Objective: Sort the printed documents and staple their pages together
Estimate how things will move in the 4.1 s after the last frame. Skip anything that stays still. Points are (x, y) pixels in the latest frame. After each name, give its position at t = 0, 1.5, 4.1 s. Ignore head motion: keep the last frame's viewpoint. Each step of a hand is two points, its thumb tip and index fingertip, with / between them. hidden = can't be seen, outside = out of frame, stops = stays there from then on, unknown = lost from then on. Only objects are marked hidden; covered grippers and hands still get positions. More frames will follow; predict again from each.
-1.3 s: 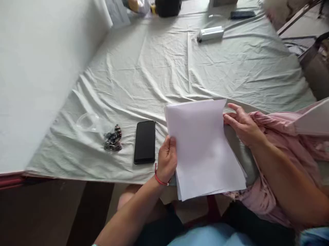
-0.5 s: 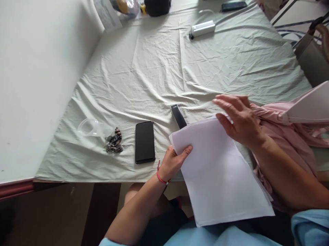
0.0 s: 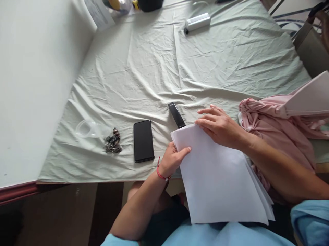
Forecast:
stack of white printed papers: (218, 176) (221, 175) (207, 152)
left hand: (194, 147)/(193, 146) (199, 146)/(197, 146) (182, 163)/(188, 163)
right hand: (202, 125)/(195, 126) (191, 134)/(177, 136) (224, 146)/(218, 149)

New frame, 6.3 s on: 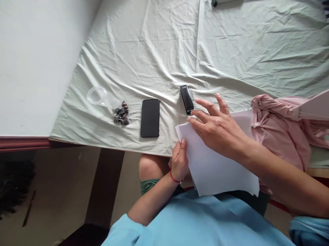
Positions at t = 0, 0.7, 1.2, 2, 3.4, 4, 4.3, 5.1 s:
stack of white printed papers: (220, 159) (218, 157) (218, 159) (216, 159) (219, 149) (219, 151) (218, 150) (217, 146)
left hand: (183, 140)/(188, 137) (187, 138)/(194, 143) (187, 138)/(194, 139) (189, 138)/(193, 139) (191, 124)/(191, 130) (190, 124)/(192, 130) (191, 125)/(192, 130) (185, 130)/(184, 133)
right hand: (198, 124)/(186, 122) (194, 124)/(193, 127) (196, 127)/(191, 127) (197, 129)/(192, 131) (195, 107)/(196, 111) (198, 108)/(185, 106) (198, 111)/(185, 106) (242, 137)/(240, 126)

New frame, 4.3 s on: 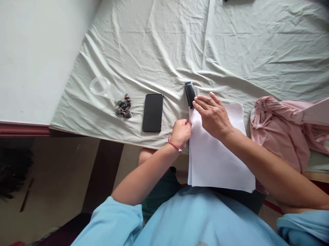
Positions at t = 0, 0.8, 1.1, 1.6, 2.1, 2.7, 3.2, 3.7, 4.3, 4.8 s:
stack of white printed papers: (219, 149) (219, 145) (220, 143) (221, 142) (222, 143) (230, 138) (228, 139) stops
left hand: (193, 122)/(194, 128) (188, 127)/(186, 130) (188, 126)/(189, 130) (196, 145)/(200, 147) (191, 146)/(196, 150) (185, 146)/(185, 148) (163, 112)/(146, 101) (162, 115)/(147, 100) (155, 124)/(149, 117) (146, 122)/(142, 115)
right hand: (201, 109)/(188, 103) (244, 137)/(243, 126) (239, 141)/(237, 143) (239, 137)/(237, 138) (234, 144)/(234, 141) (244, 136)/(241, 138) (242, 135)/(238, 135) (241, 135)/(238, 135) (242, 135)/(237, 137) (241, 136)/(235, 137)

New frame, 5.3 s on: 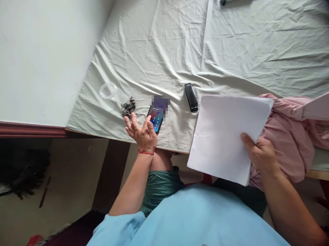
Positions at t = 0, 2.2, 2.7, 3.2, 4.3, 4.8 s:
stack of white printed papers: (228, 138) hidden (236, 143) (228, 130) (218, 143) (218, 148)
left hand: (149, 121)/(149, 116) (161, 125)/(139, 113) (162, 126)/(145, 117) (198, 107)/(203, 109) (196, 122)/(197, 120) (196, 128)/(193, 116)

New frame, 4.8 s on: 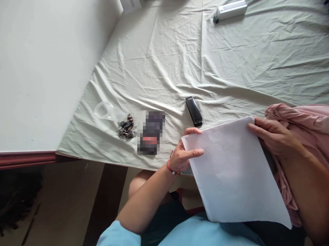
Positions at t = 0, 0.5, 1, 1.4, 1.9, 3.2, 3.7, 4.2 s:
stack of white printed papers: (234, 172) (236, 163) (233, 162) (236, 147) (239, 141) (227, 144) (229, 143) (230, 138)
left hand: (205, 150)/(199, 134) (205, 141)/(210, 146) (199, 137)/(206, 145) (214, 152)/(211, 160) (214, 155)/(211, 165) (208, 147)/(208, 147) (209, 149)/(208, 154) (210, 149)/(210, 153)
right hand: (245, 130)/(245, 130) (256, 118)/(249, 118) (254, 123)/(248, 120) (268, 111)/(265, 110) (280, 109)/(281, 106) (289, 138)/(288, 136) (288, 119)/(273, 112) (267, 118)/(259, 108)

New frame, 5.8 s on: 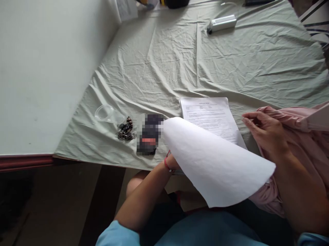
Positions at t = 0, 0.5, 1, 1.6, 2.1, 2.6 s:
stack of white printed papers: hidden hidden (222, 140) (227, 140) (228, 142) (229, 137)
right hand: (242, 119)/(241, 116) (277, 133)/(254, 109) (253, 117)/(248, 119) (250, 116)/(253, 115) unknown

